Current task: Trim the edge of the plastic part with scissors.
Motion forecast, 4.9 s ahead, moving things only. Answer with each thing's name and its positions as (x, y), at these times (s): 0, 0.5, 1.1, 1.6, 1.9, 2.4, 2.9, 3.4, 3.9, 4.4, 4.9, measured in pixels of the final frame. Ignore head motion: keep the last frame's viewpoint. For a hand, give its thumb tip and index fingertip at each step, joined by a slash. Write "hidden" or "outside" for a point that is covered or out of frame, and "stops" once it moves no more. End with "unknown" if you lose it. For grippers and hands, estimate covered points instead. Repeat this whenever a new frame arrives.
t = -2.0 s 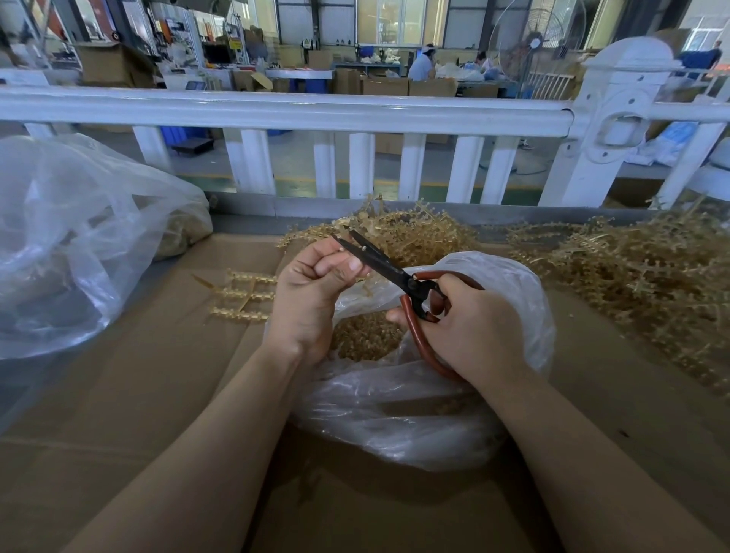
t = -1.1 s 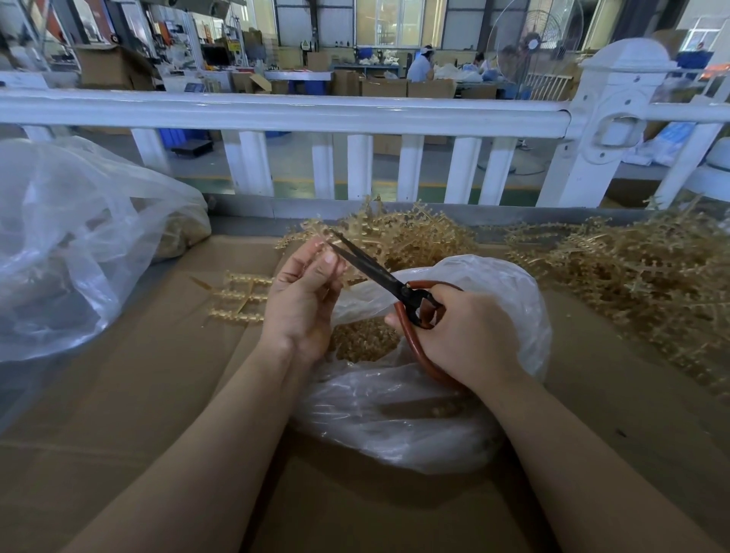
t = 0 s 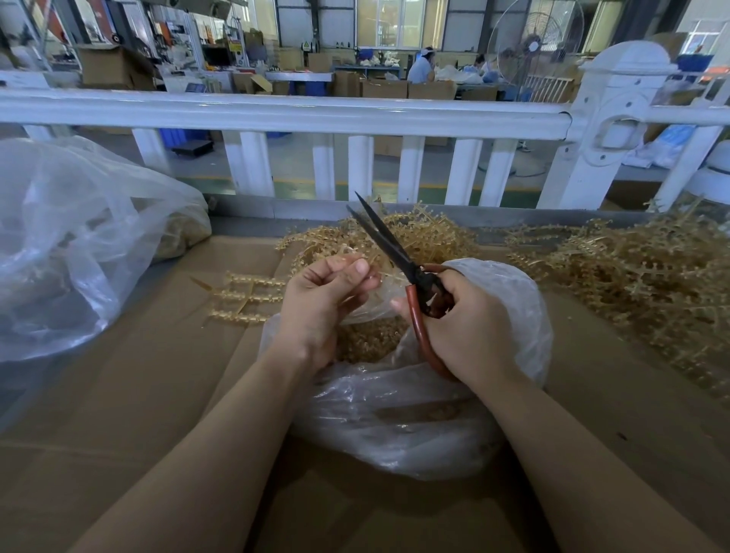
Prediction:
left hand: (369, 269)/(363, 268) (357, 269)/(358, 273) (362, 273)/(365, 277) (366, 275)/(367, 275) (364, 271)/(368, 275) (348, 261)/(353, 261) (353, 267)/(363, 264) (356, 272)/(366, 273) (358, 269)/(367, 269) (357, 273)/(365, 272) (367, 269)/(371, 264)
right hand: (396, 295)/(415, 293) (390, 307)/(422, 293) (386, 305)/(426, 307) (388, 306)/(421, 301) (388, 306)/(431, 313) (389, 308)/(423, 304) (384, 311)/(416, 293) (386, 307)/(425, 301) (384, 307)/(418, 297) (383, 307)/(415, 296) (385, 308)/(427, 301)

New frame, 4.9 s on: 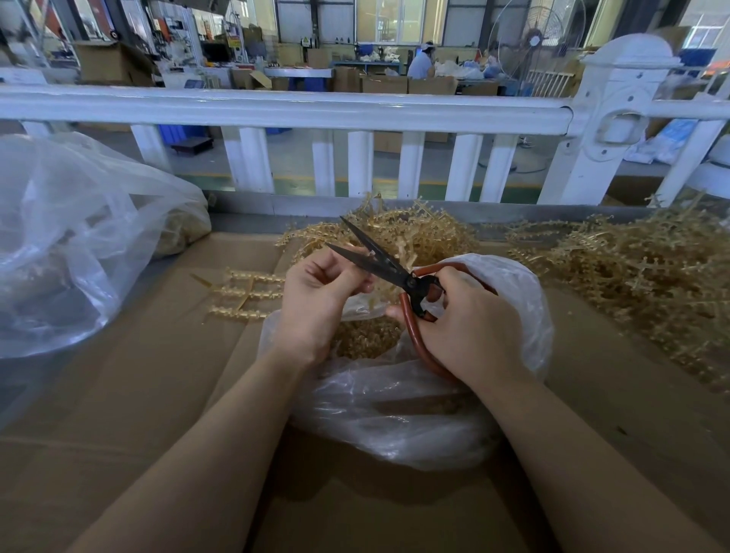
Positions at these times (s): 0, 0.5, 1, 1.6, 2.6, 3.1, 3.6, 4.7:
red-handled scissors: (414, 284) (419, 284) (416, 286) (412, 285) (413, 285) (414, 286) (416, 282) (428, 264)
gold plastic sprig: (379, 282) (378, 281) (378, 285) (377, 283) (382, 286) (383, 288) (376, 278) (398, 286)
left hand: (367, 265)/(372, 260) (359, 262)/(368, 255) (364, 268)/(366, 255) (368, 268)/(356, 264) (363, 272)/(366, 266) (369, 270)/(369, 274) (354, 262)/(354, 250) (397, 285)/(395, 299)
right hand: (386, 304)/(428, 297) (391, 303)/(433, 291) (388, 306)/(429, 297) (389, 306)/(419, 300) (388, 305)/(422, 295) (388, 304)/(427, 306) (387, 300)/(408, 292) (410, 284)/(413, 267)

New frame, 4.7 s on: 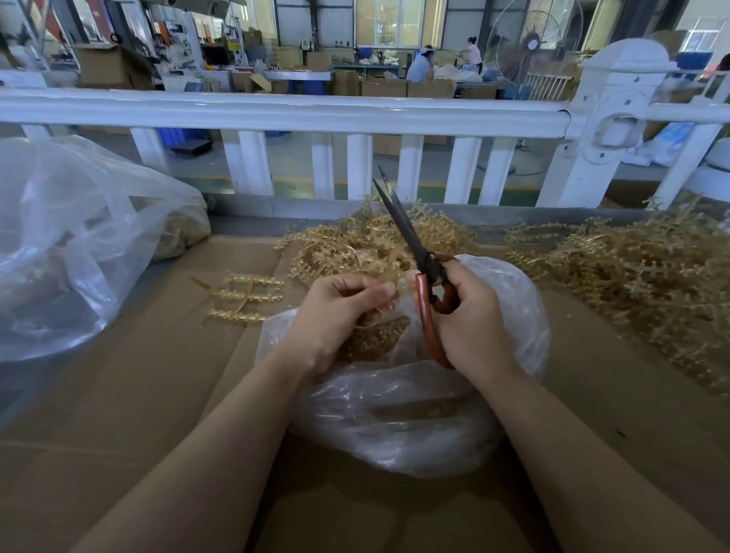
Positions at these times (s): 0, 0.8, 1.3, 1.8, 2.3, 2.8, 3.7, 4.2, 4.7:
red-handled scissors: (427, 267) (442, 263) (416, 282) (409, 288) stops
gold plastic sprig: (397, 288) (332, 228) (328, 232) (328, 233) (327, 235) (329, 235) (332, 240) (337, 243) (345, 248)
left hand: (396, 287)/(394, 301) (349, 250)/(349, 229) (356, 258)/(342, 236) (360, 265)/(350, 252) (358, 266)/(345, 257) (359, 267)/(351, 255) (368, 270)/(362, 255) (374, 270)/(368, 256) (381, 275)/(375, 266)
right hand: (409, 287)/(412, 270) (410, 279)/(427, 276) (390, 304)/(411, 290) (384, 310)/(415, 299) (384, 308)/(417, 302) (383, 308)/(416, 295) (385, 306)/(415, 298) (384, 303)/(420, 305) (385, 306)/(415, 297)

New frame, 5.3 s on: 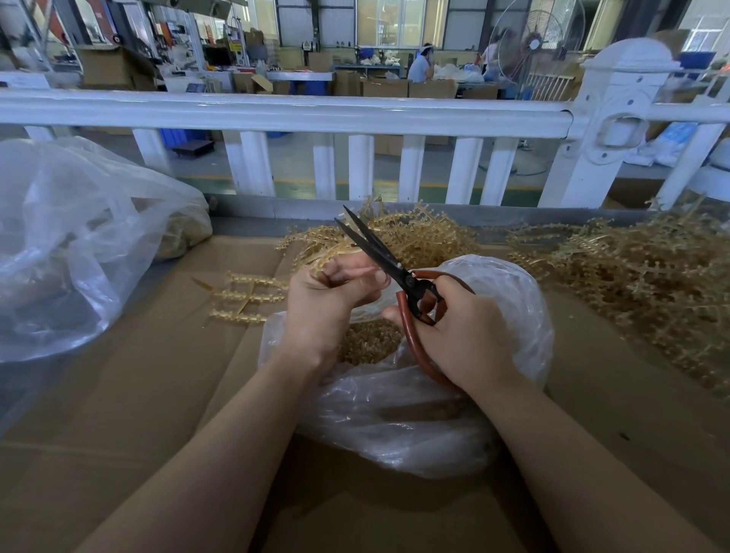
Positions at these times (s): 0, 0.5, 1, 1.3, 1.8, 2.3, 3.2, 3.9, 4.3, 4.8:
red-handled scissors: (412, 284) (425, 273) (434, 266) (435, 267) (425, 275) (423, 274) (408, 290) stops
gold plastic sprig: (352, 251) (379, 266) (386, 262) (388, 262) (382, 277) (377, 280) (362, 284) stops
left hand: (385, 279)/(380, 270) (403, 305)/(403, 291) (389, 279)/(374, 294) (367, 251)/(350, 238) (400, 282)/(388, 288) (384, 274)/(384, 282) (358, 267)/(372, 266) (366, 268)/(381, 274) (364, 267)/(372, 268) (356, 260)/(370, 265)
right hand: (386, 305)/(415, 298) (401, 292)/(407, 289) (411, 289)/(416, 288) (411, 295)/(416, 289) (403, 300)/(409, 297) (398, 291)/(410, 288) (385, 314)/(412, 297) stops

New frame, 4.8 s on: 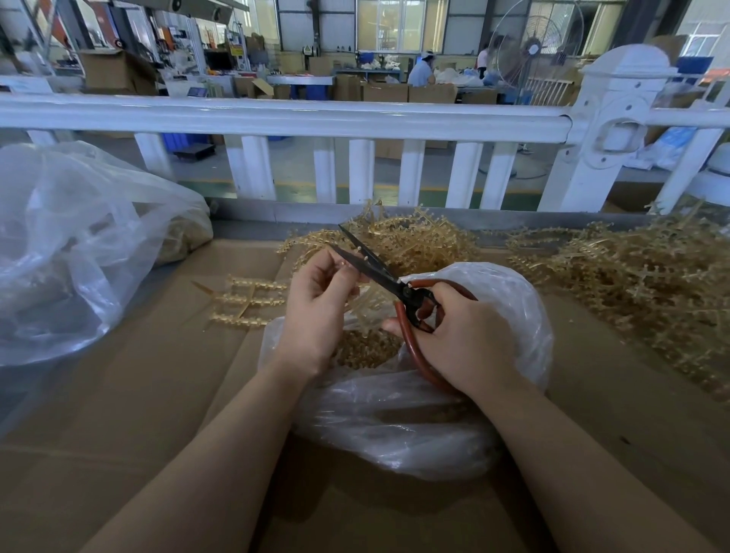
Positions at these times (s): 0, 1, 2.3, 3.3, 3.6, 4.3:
red-handled scissors: (407, 294) (408, 295) (417, 283) (471, 256) (466, 258) (432, 273)
gold plastic sprig: (360, 286) (368, 291) (391, 298) (407, 294) (403, 292) (372, 294)
left hand: (356, 264)/(370, 269) (364, 279)/(380, 273) (383, 287)/(391, 284) (407, 322)/(388, 308) (405, 324)/(381, 297) (374, 287)/(356, 272)
right hand: (389, 316)/(409, 296) (384, 319)/(407, 296) (393, 307)/(399, 297) (429, 284)/(431, 279) (428, 285)/(428, 278) (408, 291)/(418, 289)

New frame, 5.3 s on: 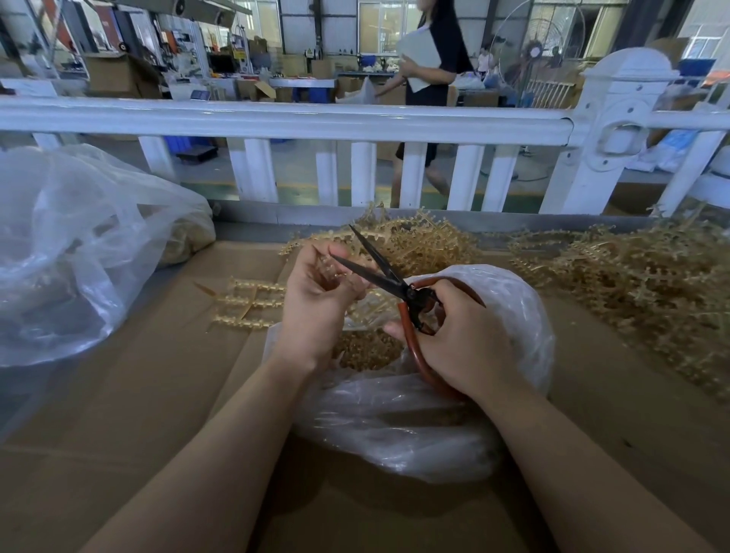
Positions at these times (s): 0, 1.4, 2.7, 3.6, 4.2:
left hand: (365, 280)/(349, 262) (372, 281)/(337, 251) (362, 280)/(344, 260) (367, 277)/(349, 258) (360, 271)/(361, 276)
right hand: (385, 323)/(412, 298) (390, 317)/(421, 299) (388, 317)/(434, 319) (392, 316)/(436, 323) (393, 316)/(427, 311)

